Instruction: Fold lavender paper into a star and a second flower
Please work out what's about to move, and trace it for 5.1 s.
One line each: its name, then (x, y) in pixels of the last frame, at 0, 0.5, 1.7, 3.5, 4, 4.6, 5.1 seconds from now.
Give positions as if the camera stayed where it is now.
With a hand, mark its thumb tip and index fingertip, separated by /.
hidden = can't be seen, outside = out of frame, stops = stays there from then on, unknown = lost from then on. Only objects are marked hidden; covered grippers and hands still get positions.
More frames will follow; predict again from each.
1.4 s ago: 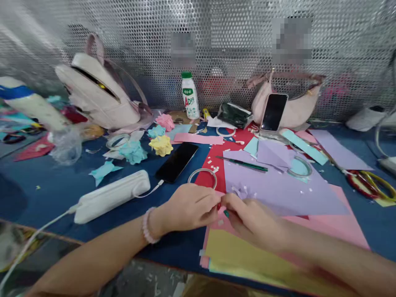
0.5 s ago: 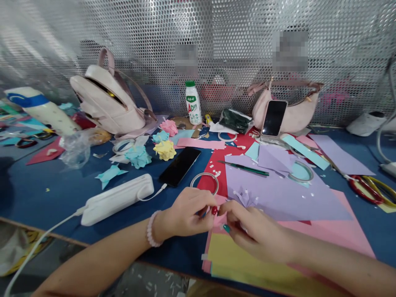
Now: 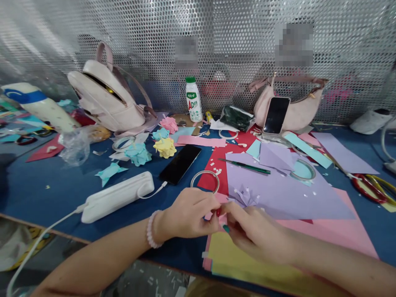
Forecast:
lavender folded paper star: (244, 200) (244, 201) (244, 198) (247, 208) stops
left hand: (214, 208)/(217, 213) (208, 206)/(213, 214) (221, 209)/(222, 217) (219, 205)/(224, 205) (218, 204)/(225, 204) (217, 202)/(224, 204) (216, 201)/(220, 203)
right hand: (233, 229)/(223, 223) (233, 227)/(222, 223) (233, 215)/(234, 221) (322, 145)/(325, 142) (322, 144)/(326, 141) (325, 143)/(329, 140) (326, 142)/(331, 139)

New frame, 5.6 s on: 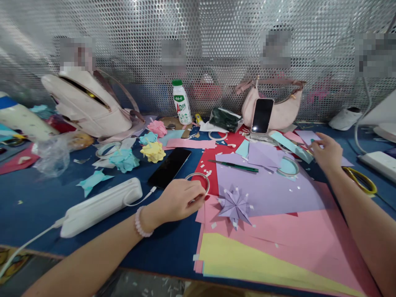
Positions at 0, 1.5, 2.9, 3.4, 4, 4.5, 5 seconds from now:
lavender folded paper star: (235, 206) (235, 206) (223, 204) (223, 204) (224, 202) (222, 202) (229, 202)
left hand: (204, 194)/(200, 200) (191, 174)/(186, 182) (211, 215)/(214, 227) (212, 217)/(214, 226) (212, 217)/(216, 227) (213, 210)/(215, 221) (218, 224)/(217, 235)
right hand: (312, 143)/(311, 136) (245, 166)/(240, 165) (219, 219)/(221, 225) (226, 213)/(229, 231) (220, 218)/(230, 231) (221, 212)/(225, 220) (225, 224)/(238, 236)

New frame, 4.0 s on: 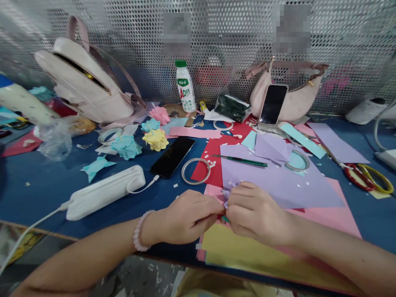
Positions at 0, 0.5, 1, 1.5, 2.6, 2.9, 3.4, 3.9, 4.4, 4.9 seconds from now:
lavender folded paper star: (229, 195) (227, 195) (234, 195) (235, 198) (239, 200) stops
thin white tape roll: (196, 172) (196, 172) (196, 172) (196, 172) (196, 172) (196, 172) (196, 172) (199, 171) (194, 167) (199, 159)
left hand: (216, 211)/(220, 221) (218, 204)/(220, 215) (223, 218)/(221, 229) (215, 196)/(221, 204) (211, 194)/(220, 203) (209, 192)/(216, 201) (208, 193)/(218, 200) (207, 178)/(207, 173) (201, 175)/(199, 181) (208, 170)/(209, 177)
right hand: (226, 212)/(235, 226) (227, 206)/(231, 214) (231, 219)/(243, 231) (237, 214)/(243, 226) (241, 181)/(263, 189) (252, 158)/(262, 167) (301, 123)/(312, 135) (317, 127)/(318, 131) (262, 149)/(264, 153) (250, 162)/(246, 160)

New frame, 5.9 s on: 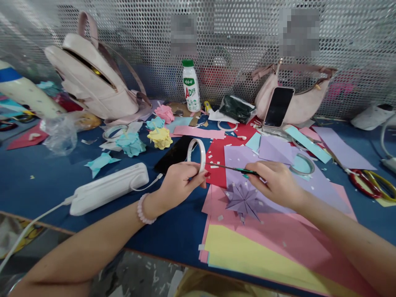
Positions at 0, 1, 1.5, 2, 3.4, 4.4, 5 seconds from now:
thin white tape roll: (196, 156) (196, 155) (195, 153) (194, 151) (220, 192) (220, 196) (210, 178)
green craft knife: (241, 171) (241, 172) (238, 172) (245, 159) (247, 168) stops
left hand: (210, 170)/(204, 187) (208, 168)/(202, 186) (207, 166)/(199, 184) (202, 165)/(194, 184) (226, 218)/(206, 214) (227, 225)/(209, 217) (216, 192)/(206, 196)
right hand: (250, 173)/(246, 173) (252, 175)/(250, 179) (256, 177)/(249, 181) (253, 163)/(253, 167) (238, 203)/(231, 207) (235, 205)/(230, 211) (244, 181)/(244, 187)

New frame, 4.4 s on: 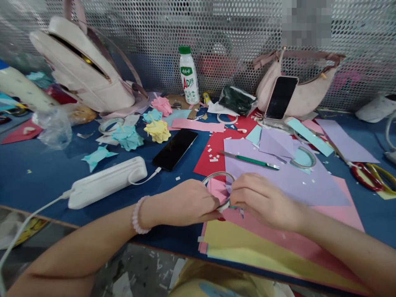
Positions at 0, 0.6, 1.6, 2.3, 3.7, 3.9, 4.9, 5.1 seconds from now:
lavender folded paper star: (236, 208) (236, 208) (242, 197) (223, 257) (218, 253) (220, 247) (226, 211) (226, 212)
thin white tape roll: (219, 190) (209, 172) (198, 166) stops
left hand: (226, 218)/(208, 210) (215, 186)/(205, 190) (217, 192)/(222, 191) (214, 226)/(217, 235) (208, 236)/(209, 236) (207, 227)/(212, 229) (211, 197)/(215, 198) (217, 194)/(217, 192)
right hand: (235, 199)/(229, 204) (243, 174)/(244, 181) (238, 179)/(238, 185) (235, 243)/(233, 252) (234, 246)/(229, 246) (231, 240)/(230, 241) (240, 183)/(236, 189) (243, 172)/(239, 177)

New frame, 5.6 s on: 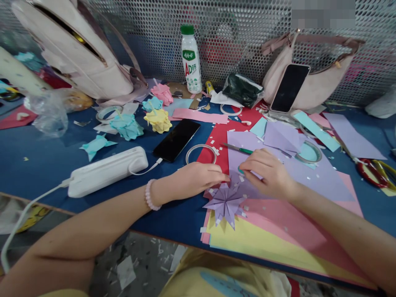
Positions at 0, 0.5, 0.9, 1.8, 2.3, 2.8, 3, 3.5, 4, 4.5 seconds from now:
thin white tape roll: (201, 156) (203, 156) (205, 148) (204, 141) (210, 145) (202, 137) (202, 137) (202, 136) (201, 136) (197, 133)
green craft knife: (243, 150) (248, 152) (250, 142) (244, 159) (244, 155) (244, 158) (244, 157) (245, 156) stops
left hand: (220, 180)/(227, 183) (210, 170)/(206, 168) (209, 157)/(210, 162) (214, 156)/(209, 165) (212, 154)/(218, 155) (215, 156)/(217, 161) (214, 154)/(216, 161) (215, 154)/(214, 161) (215, 154)/(212, 162) (208, 153)/(206, 157)
right hand: (244, 169)/(240, 173) (251, 155)/(252, 153) (259, 149)/(254, 146) (250, 161)/(244, 161) (252, 158)/(247, 159) (252, 160)/(247, 161) (252, 160)/(248, 161) (253, 159)/(248, 160) (253, 160)/(250, 162) (258, 156)/(255, 161)

